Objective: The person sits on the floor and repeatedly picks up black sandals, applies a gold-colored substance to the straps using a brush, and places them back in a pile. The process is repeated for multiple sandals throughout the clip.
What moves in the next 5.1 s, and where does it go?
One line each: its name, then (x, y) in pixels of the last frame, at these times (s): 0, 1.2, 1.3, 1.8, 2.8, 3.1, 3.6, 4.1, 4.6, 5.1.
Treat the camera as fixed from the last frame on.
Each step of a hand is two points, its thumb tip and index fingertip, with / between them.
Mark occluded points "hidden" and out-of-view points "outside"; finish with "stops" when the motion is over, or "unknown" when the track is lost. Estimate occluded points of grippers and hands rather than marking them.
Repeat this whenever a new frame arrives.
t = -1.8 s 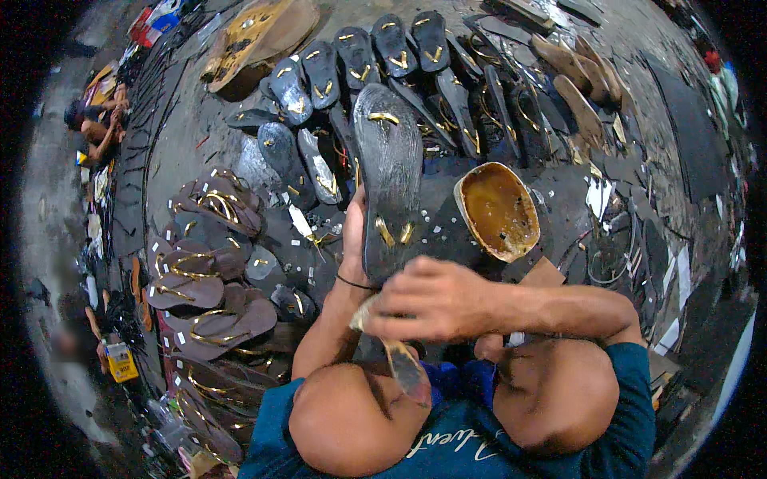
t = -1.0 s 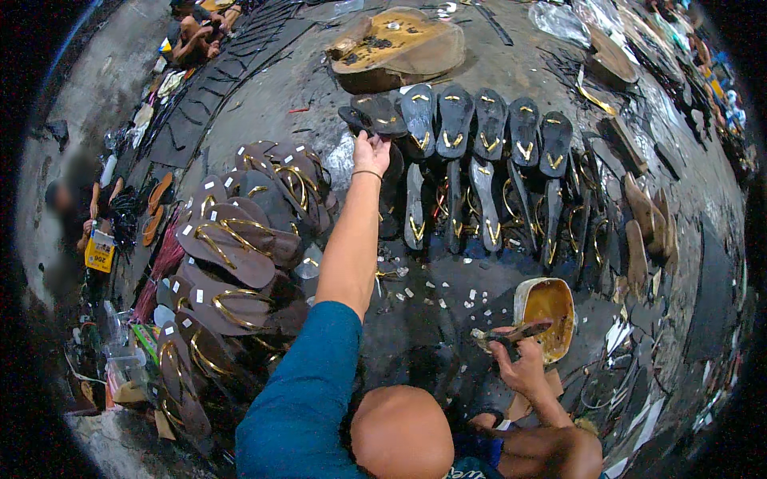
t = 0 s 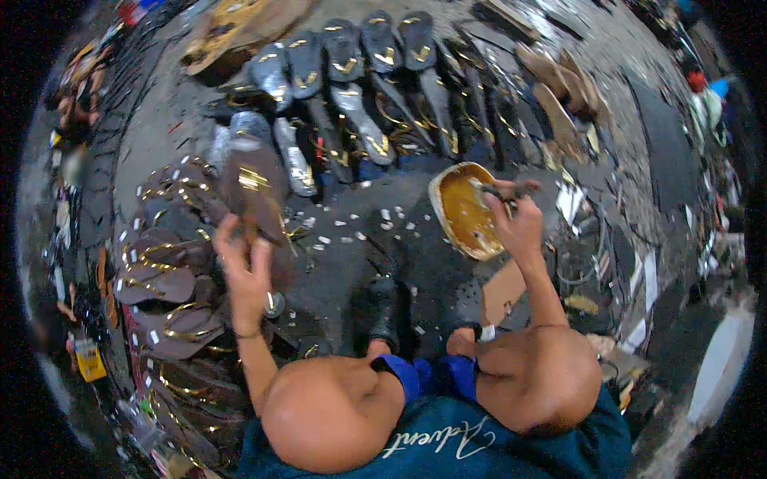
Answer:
wooden-handled glue brush: (506, 192) (425, 136) (437, 167) (436, 131) (522, 230) (413, 202) (413, 280) (395, 302) (441, 217) (416, 252)
black-soled sandal with gold straps: (255, 198) (367, 245) (366, 240) (353, 238) (337, 264) (368, 189) (323, 174) (381, 173) (342, 177) (368, 105)
left hand: (260, 241)/(241, 218) (326, 209)/(361, 189) (316, 204)/(359, 187) (306, 211)/(344, 184) (309, 246)/(339, 242) (326, 189)/(368, 182) (306, 182)/(337, 173) (334, 175)/(377, 169) (306, 176)/(345, 160) (341, 110)/(360, 103)
right hand: (494, 199)/(498, 191) (418, 173)/(407, 141) (412, 202)/(405, 174) (410, 161)/(410, 142) (507, 244)/(505, 240) (398, 219)/(393, 197) (395, 279)/(379, 260) (385, 289)/(363, 276) (397, 271)/(374, 246) (411, 271)/(404, 249)

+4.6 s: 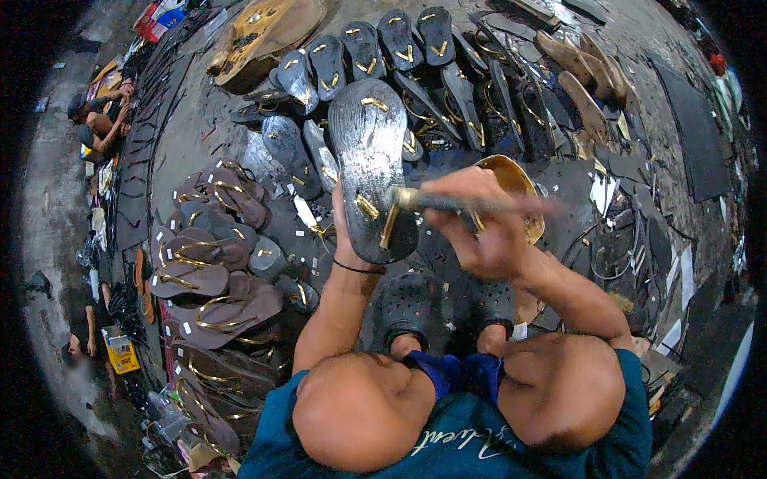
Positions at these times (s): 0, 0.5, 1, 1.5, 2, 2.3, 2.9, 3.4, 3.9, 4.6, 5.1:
wooden-handled glue brush: (470, 204) (449, 241) (552, 202) (496, 174) (541, 176) (548, 196) (459, 144) (428, 191) (461, 106) (515, 190) (546, 203)
black-soled sandal with gold straps: (373, 168) (396, 99) (485, 38) stops
black-soled sandal with gold straps: (237, 317) (237, 317) (237, 317) (237, 317) (220, 274) (386, 244) (391, 226) (374, 216) (376, 221) (388, 285) (369, 266)
left hand: (340, 169)/(376, 153) (371, 105)/(390, 98) (469, 58)/(470, 57) (289, 270)/(283, 262) (194, 281)/(192, 269) (397, 266)/(389, 247) (357, 179)/(386, 173) (339, 195)/(375, 177) (326, 203)/(362, 179) (344, 279)/(369, 270) (343, 253)/(368, 245)
right hand: (427, 259)/(402, 233) (444, 261)/(436, 238) (535, 210)/(537, 200) (478, 185)/(475, 177) (525, 184)/(530, 173) (534, 208)/(542, 197) (442, 176)/(436, 149) (423, 208)/(413, 184) (428, 143)/(425, 126) (516, 193)/(522, 183) (534, 222)/(540, 212)

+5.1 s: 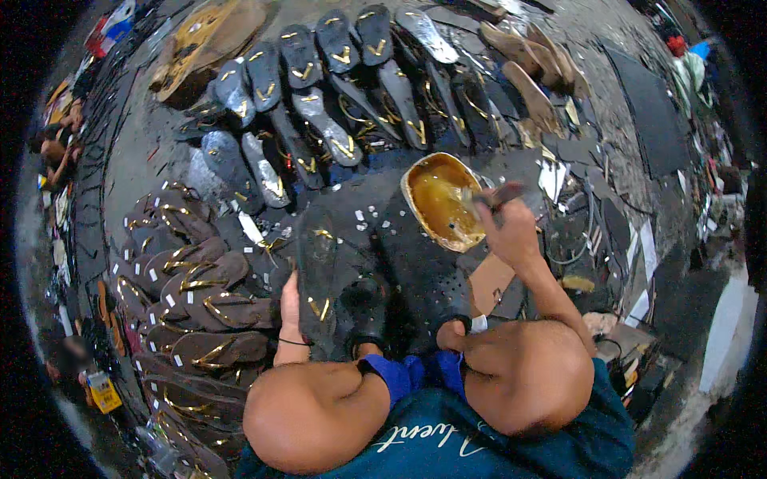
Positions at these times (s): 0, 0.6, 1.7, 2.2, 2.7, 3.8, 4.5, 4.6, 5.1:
wooden-handled glue brush: (491, 196) (400, 160) (355, 332) (394, 252) (492, 183) (430, 158) (352, 272) (404, 116) (370, 274)
black-soled sandal with gold straps: (318, 275) (326, 179) (316, 190) (263, 155) (257, 151) stops
black-soled sandal with gold straps: (230, 309) (230, 309) (230, 309) (230, 309) (216, 311) (342, 238) (340, 236) (372, 235) (300, 225)
left hand: (291, 266)/(314, 255) (293, 176)/(335, 164) (300, 174)/(335, 166) (254, 170)/(265, 159) (266, 294)/(237, 299) (312, 197)/(337, 183) (299, 215)/(317, 193) (331, 203)/(354, 187) (253, 207)/(272, 187)
right hand: (480, 217)/(486, 205) (379, 186)/(370, 170) (356, 303)/(327, 294) (388, 270)/(381, 258) (470, 195)/(476, 184) (404, 176)/(400, 157) (355, 246)/(333, 245) (393, 138)/(389, 124) (364, 292)/(350, 279)

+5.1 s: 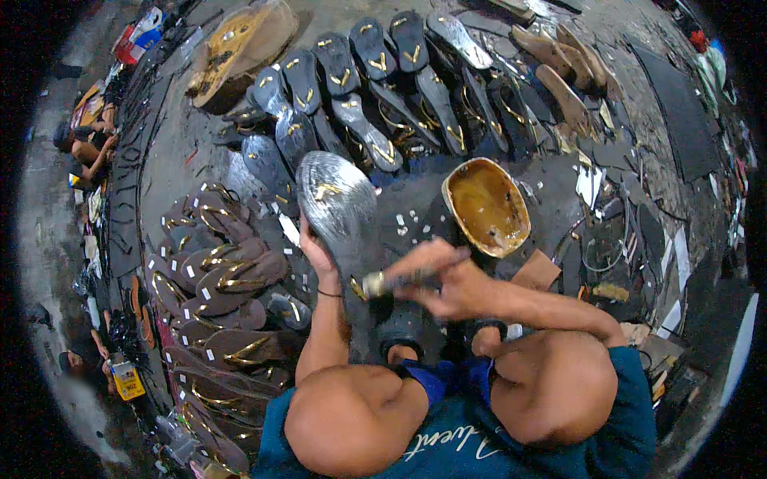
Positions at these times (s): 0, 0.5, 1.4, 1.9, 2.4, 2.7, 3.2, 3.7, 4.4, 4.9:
wooden-handled glue brush: (413, 275) (531, 207) (425, 230) (410, 342) (457, 242) (481, 231) (497, 203) (490, 214) (537, 220) (522, 266)
black-soled sandal with gold straps: (344, 228) (358, 291) (330, 187) (359, 182) (338, 149) (364, 135) (361, 127) (357, 123) (375, 119) (375, 119)
black-soled sandal with gold straps: (242, 278) (242, 278) (242, 278) (242, 278) (242, 278) (242, 278) (242, 278) (242, 278) (247, 285) (370, 247)
left hand: (298, 210)/(317, 191) (323, 276)/(348, 266) (305, 201)/(335, 181) (333, 187)/(373, 179) (326, 161)/(329, 147) (348, 156)/(346, 150) (366, 140)/(354, 142) (358, 150)/(361, 148) (254, 282)/(250, 279) (397, 267)/(382, 236)
right hand: (407, 294)/(393, 280) (519, 220)/(525, 204) (401, 256)/(382, 231) (407, 319)/(372, 315) (439, 262)/(434, 247) (461, 244)/(460, 232) (478, 212)/(479, 199) (475, 223)/(476, 211) (531, 237)/(544, 228) (523, 261)/(529, 251)

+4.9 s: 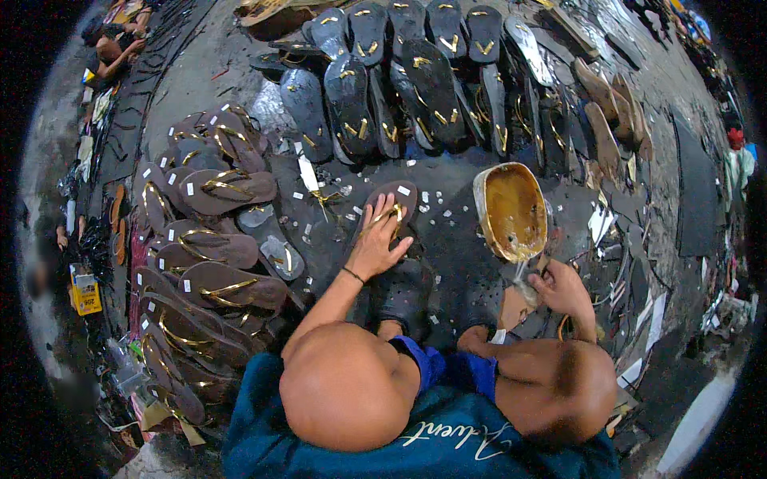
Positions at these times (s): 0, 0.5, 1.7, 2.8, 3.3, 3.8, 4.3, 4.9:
wooden-handled glue brush: (531, 278) (460, 197) (452, 248) (434, 281) (451, 249) (457, 242) (479, 240) (440, 267)
black-soled sandal with gold straps: (389, 213) (426, 199) (367, 199) (366, 126) (413, 133) (449, 140) (387, 133) (383, 112)
left hand: (409, 241)/(404, 206) (387, 161)/(420, 155) (333, 199)/(362, 190) (341, 142)/(383, 136) (374, 145)/(414, 143) (399, 146)/(438, 149) (361, 140)/(392, 129) (374, 120)/(397, 114)
right hand: (534, 273)/(540, 266) (450, 210)/(437, 183) (451, 249)/(449, 231) (436, 254)/(428, 232) (435, 270)/(417, 247) (446, 245)/(430, 214) (445, 242)/(438, 217) (441, 271)/(432, 253)

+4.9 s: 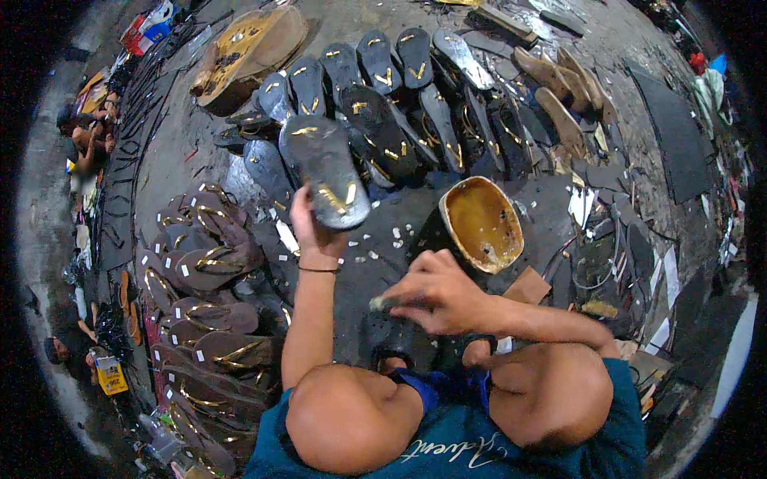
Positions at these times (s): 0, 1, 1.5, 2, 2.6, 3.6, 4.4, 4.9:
wooden-handled glue brush: (407, 302) (513, 225) (520, 245) (459, 186) (410, 240) (496, 207) (409, 204) (402, 295)
black-soled sandal with gold straps: (324, 171) (418, 123) stops
black-soled sandal with gold straps: (218, 265) (196, 279) (328, 288) (369, 253) (370, 254) (351, 306) (361, 206) (317, 210)
left hand: (318, 180)/(338, 168) (226, 232)/(215, 237) (345, 290)/(341, 277) (359, 222)/(374, 208) (330, 221)/(359, 202) (312, 296)/(338, 287) (337, 198)/(374, 189) (311, 199)/(341, 182)
right hand: (410, 305)/(395, 291) (511, 243)/(525, 233) (513, 254)/(513, 245) (435, 203)/(429, 189) (398, 260)/(384, 242) (492, 209)/(498, 201) (395, 222)/(387, 202) (405, 305)/(380, 289)

